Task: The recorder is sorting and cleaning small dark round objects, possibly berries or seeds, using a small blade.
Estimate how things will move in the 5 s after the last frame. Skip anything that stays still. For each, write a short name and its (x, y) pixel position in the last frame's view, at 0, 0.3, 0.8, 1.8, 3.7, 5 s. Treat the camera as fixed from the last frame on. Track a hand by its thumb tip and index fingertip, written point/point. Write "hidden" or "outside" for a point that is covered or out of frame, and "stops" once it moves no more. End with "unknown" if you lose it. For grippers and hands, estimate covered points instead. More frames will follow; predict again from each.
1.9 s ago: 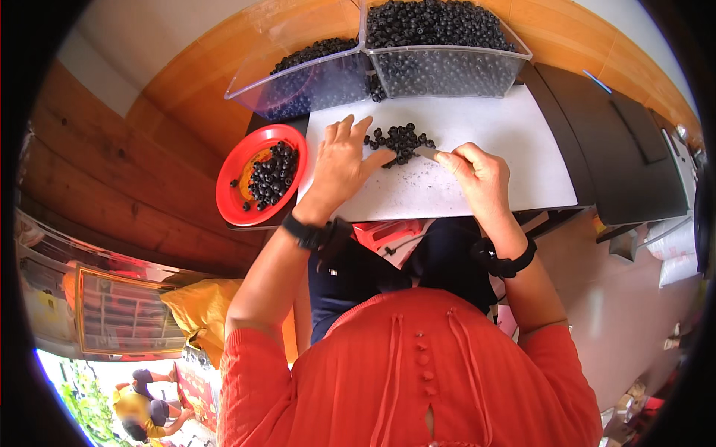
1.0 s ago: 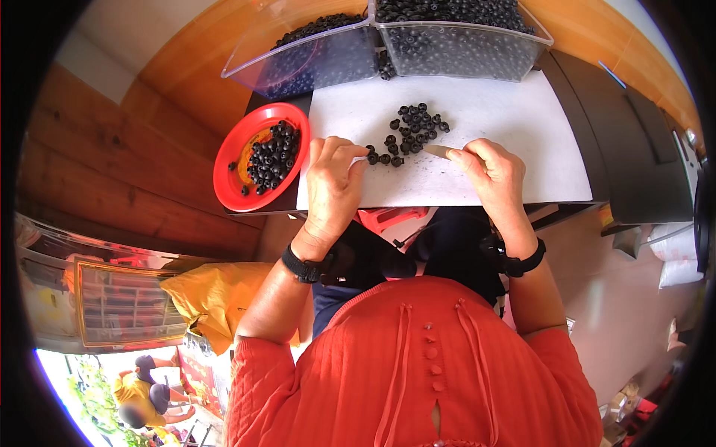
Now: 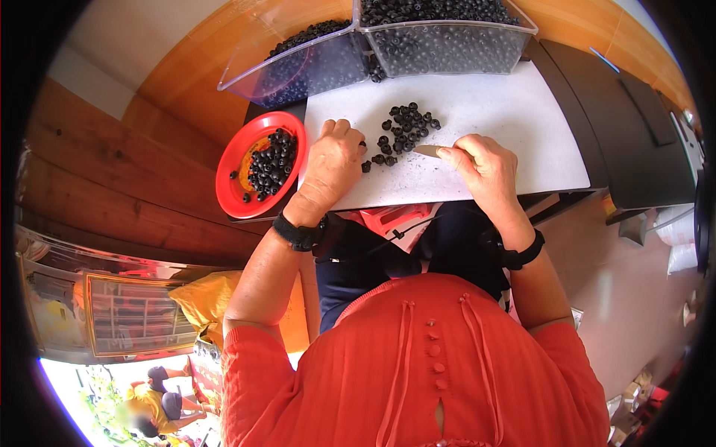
small metal blade: (430, 151) (432, 151) (398, 174) (399, 158) stops
small dark round berry: (362, 144) (360, 167) (361, 168) (373, 164) (366, 168) hidden
left hand: (359, 147)/(359, 142) (356, 168)/(357, 160) (357, 173)/(357, 163) (367, 165)/(375, 158) (360, 169)/(371, 155) (366, 170)/(371, 157)
right hand: (442, 150)/(460, 156) (443, 149)/(461, 156) (409, 169)/(430, 171) (412, 158)/(429, 160) (411, 161)/(424, 164) (410, 158)/(423, 161)

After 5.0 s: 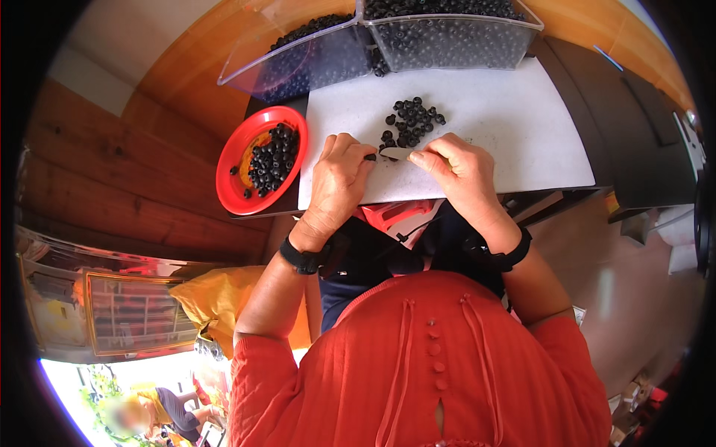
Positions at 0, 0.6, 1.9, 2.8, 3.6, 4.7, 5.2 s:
left hand: (369, 166)/(374, 153) (380, 164)/(388, 151) (369, 165)/(378, 150) (379, 159)/(383, 146) (377, 169)/(384, 157) (380, 165)/(388, 150) (381, 166)/(389, 150)

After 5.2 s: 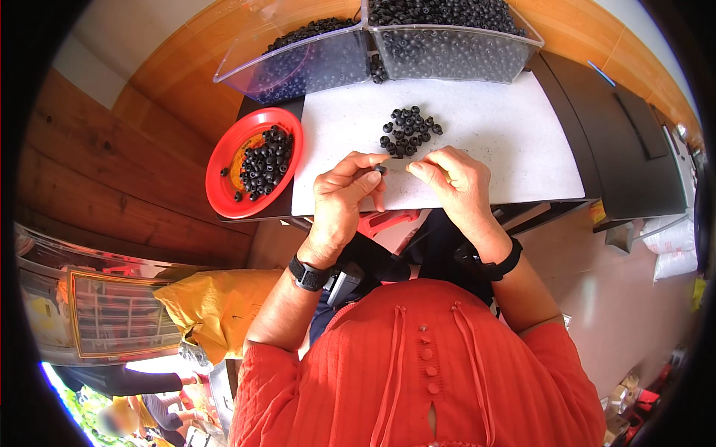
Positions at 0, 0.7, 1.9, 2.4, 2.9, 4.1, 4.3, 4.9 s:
small metal blade: (398, 164) (398, 165) (400, 167) (402, 163) (418, 146) (417, 155) (414, 155) (411, 161)
small dark round berry: hidden hidden hidden hidden hidden hidden (376, 159) (389, 165)
left hand: (377, 173)/(386, 157) (376, 172)/(388, 156) (373, 171)/(385, 158) (259, 155)/(264, 143) (391, 165)/(391, 155) (375, 167)/(376, 163) (373, 167)/(375, 160) (384, 170)/(391, 161)
right hand: (413, 165)/(425, 167) (412, 165)/(426, 166) (414, 167)/(427, 169) (418, 163)/(429, 165) (433, 151)/(443, 155) (431, 156)/(445, 160) (429, 155)/(443, 160) (423, 164)/(439, 165)

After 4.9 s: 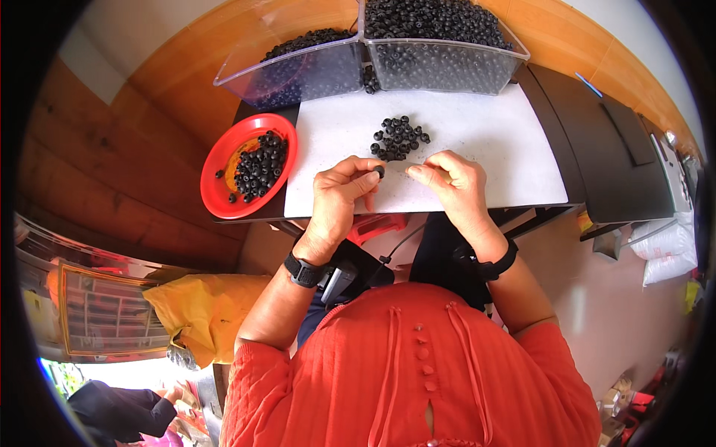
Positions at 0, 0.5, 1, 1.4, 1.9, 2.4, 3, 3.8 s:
small dark round berry: hidden hidden hidden hidden hidden hidden (367, 151) (353, 163)
left hand: (374, 175)/(381, 167) (375, 170)/(381, 160) (371, 171)/(380, 160) (371, 171)/(383, 159) (363, 173)/(374, 159) (267, 160)/(267, 149) (362, 156)/(367, 147) (352, 168)/(355, 158)

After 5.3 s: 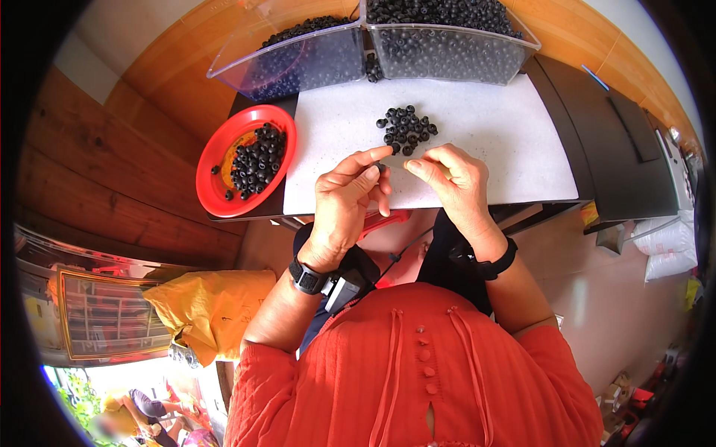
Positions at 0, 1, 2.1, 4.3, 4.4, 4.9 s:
small metal blade: (397, 162) (401, 163) (428, 148) (401, 160) stops
small dark round berry: (380, 168) (352, 163) hidden hidden hidden hidden
small dark round berry: hidden hidden (390, 145) (385, 166) stops
left hand: (374, 168)/(387, 151) (344, 165)/(353, 150) (384, 149)/(386, 142) (381, 168)/(393, 153) stops
right hand: (410, 162)/(423, 165) (414, 163)/(425, 166) (441, 148)/(455, 149) (410, 162)/(432, 168) stops

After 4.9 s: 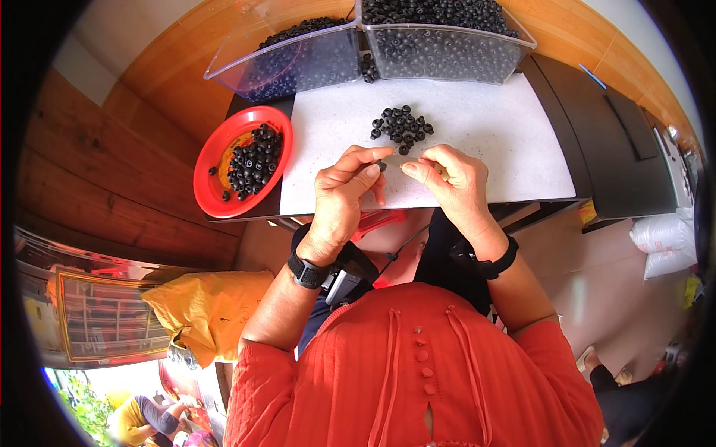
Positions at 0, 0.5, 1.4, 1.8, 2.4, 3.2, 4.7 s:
left hand: (376, 169)/(391, 153) (373, 165)/(386, 155) (372, 166)/(386, 159) (373, 162)/(389, 153) (241, 153)/(243, 139) (307, 167)/(308, 160) (308, 158)/(312, 155)
right hand: (406, 163)/(427, 168) (404, 166)/(427, 170) (402, 173)/(426, 170) (408, 172)/(429, 171) (412, 164)/(427, 167) (411, 158)/(417, 152) (401, 160)/(416, 156)

